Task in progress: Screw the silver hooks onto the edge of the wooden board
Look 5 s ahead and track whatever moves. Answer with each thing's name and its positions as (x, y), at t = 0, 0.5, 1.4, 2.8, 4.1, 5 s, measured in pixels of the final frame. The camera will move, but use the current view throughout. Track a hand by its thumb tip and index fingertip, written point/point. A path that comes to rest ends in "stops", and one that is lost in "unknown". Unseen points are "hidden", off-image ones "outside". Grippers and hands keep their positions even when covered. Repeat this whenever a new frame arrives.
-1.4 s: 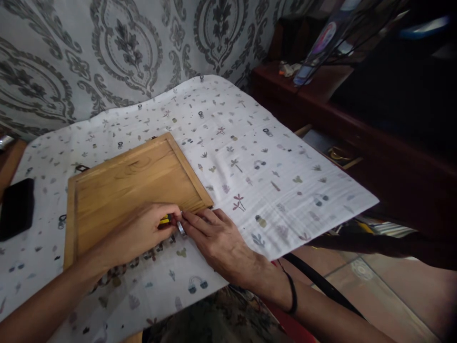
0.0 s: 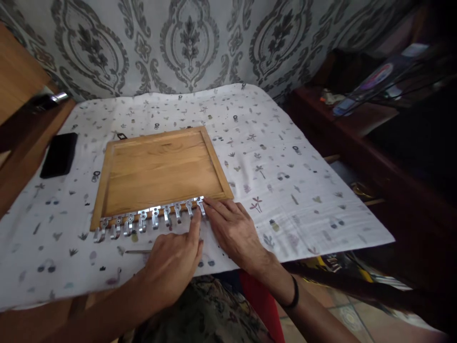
yellow and black screwdriver: (146, 252) (142, 257) (145, 239) (178, 226) (180, 195) (187, 191)
left hand: (195, 242)/(195, 217) (182, 254)/(197, 237) (178, 232)/(193, 216) (176, 235)/(187, 232) (195, 197)/(193, 204) (205, 195)/(192, 206)

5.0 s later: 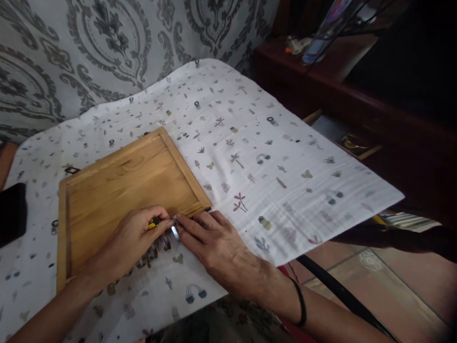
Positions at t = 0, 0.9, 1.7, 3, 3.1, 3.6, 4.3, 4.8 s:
yellow and black screwdriver: (151, 219) (154, 220) (144, 215) (28, 266) (60, 252) (83, 242) (103, 231) (132, 233)
left hand: (173, 216)/(165, 231) (177, 216)/(164, 228) (169, 213)/(162, 222) unknown

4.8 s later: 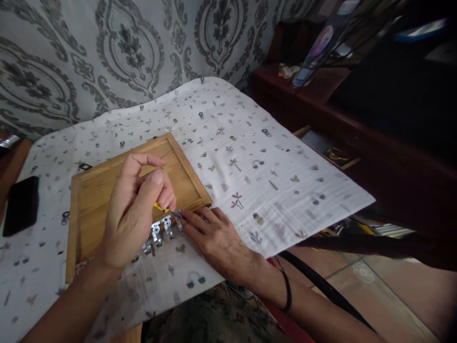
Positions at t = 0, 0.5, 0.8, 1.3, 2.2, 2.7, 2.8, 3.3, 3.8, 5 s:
yellow and black screwdriver: (158, 205) (150, 199) (157, 204) (143, 208) (134, 233) (143, 225) (145, 224) (156, 204) (137, 235) (137, 223)
left hand: (167, 168)/(163, 171) (158, 166)/(161, 173) (176, 173)/(177, 170) (145, 164)/(163, 179) (159, 186)/(172, 200) (161, 177)/(171, 190) (163, 176)/(172, 187) (159, 159)/(164, 167) (143, 169)/(174, 200) (141, 153)/(163, 182)
right hand: (189, 232)/(179, 223) (189, 232)/(179, 222) (190, 231)/(180, 222) (191, 229)/(181, 224) (191, 228)/(181, 223) (196, 224)/(179, 222) (191, 219)/(177, 216) (152, 214)/(163, 218) (149, 225)/(161, 226) (190, 214)/(177, 216)

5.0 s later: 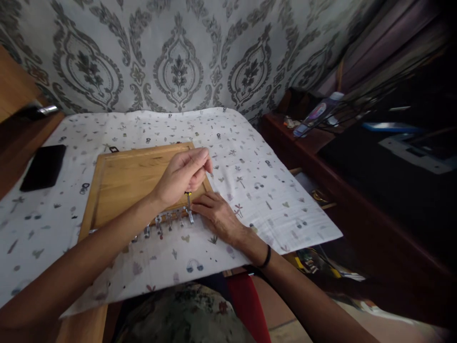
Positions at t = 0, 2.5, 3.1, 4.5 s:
yellow and black screwdriver: (189, 194) (196, 203) (201, 189) (214, 195)
left hand: (216, 149)/(209, 173) (216, 157)/(209, 171) (223, 155)/(211, 164) (229, 157)/(219, 169)

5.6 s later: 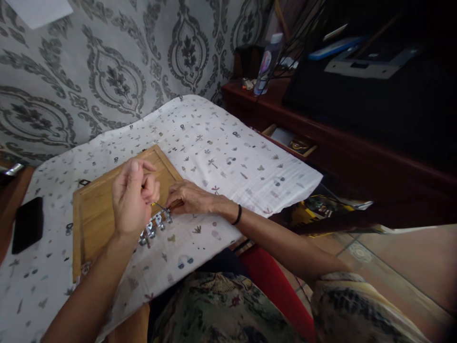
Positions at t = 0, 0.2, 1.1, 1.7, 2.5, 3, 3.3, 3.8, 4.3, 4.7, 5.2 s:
yellow and black screwdriver: (154, 201) (155, 200) (153, 193) (146, 204) (146, 207) (146, 206) (147, 204) (145, 209) (145, 210) (147, 210) (141, 209)
left hand: (141, 156)/(154, 173) (144, 157)/(155, 174) (144, 179)/(150, 173) (138, 170)/(153, 184) (145, 163)/(152, 175) (141, 161)/(147, 173) (142, 157)/(151, 172) (139, 160)/(148, 175) (139, 167)/(151, 183) (140, 165)/(151, 179) (133, 166)/(147, 181)

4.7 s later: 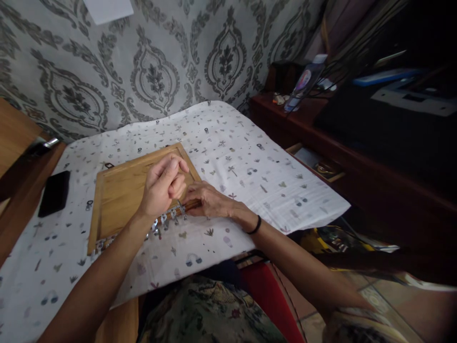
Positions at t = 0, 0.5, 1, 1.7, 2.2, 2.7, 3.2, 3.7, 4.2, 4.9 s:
yellow and black screwdriver: (178, 201) (171, 199) (175, 188) (178, 188) (172, 188) (155, 197) (153, 194) (157, 198) (161, 194) (154, 191)
left hand: (181, 158)/(184, 173) (174, 158)/(180, 174) (155, 166)/(173, 170) (177, 216)/(181, 213) (178, 216)/(182, 213) (181, 218)/(181, 214) stops
right hand: (186, 213)/(182, 210) (181, 206)/(181, 209) (174, 202)/(178, 207) (169, 202)/(181, 208) (161, 197)/(157, 173) (144, 166)/(181, 189) (151, 163)/(170, 195) (156, 182)/(187, 195) (158, 159)/(183, 194) (145, 163)/(177, 192)

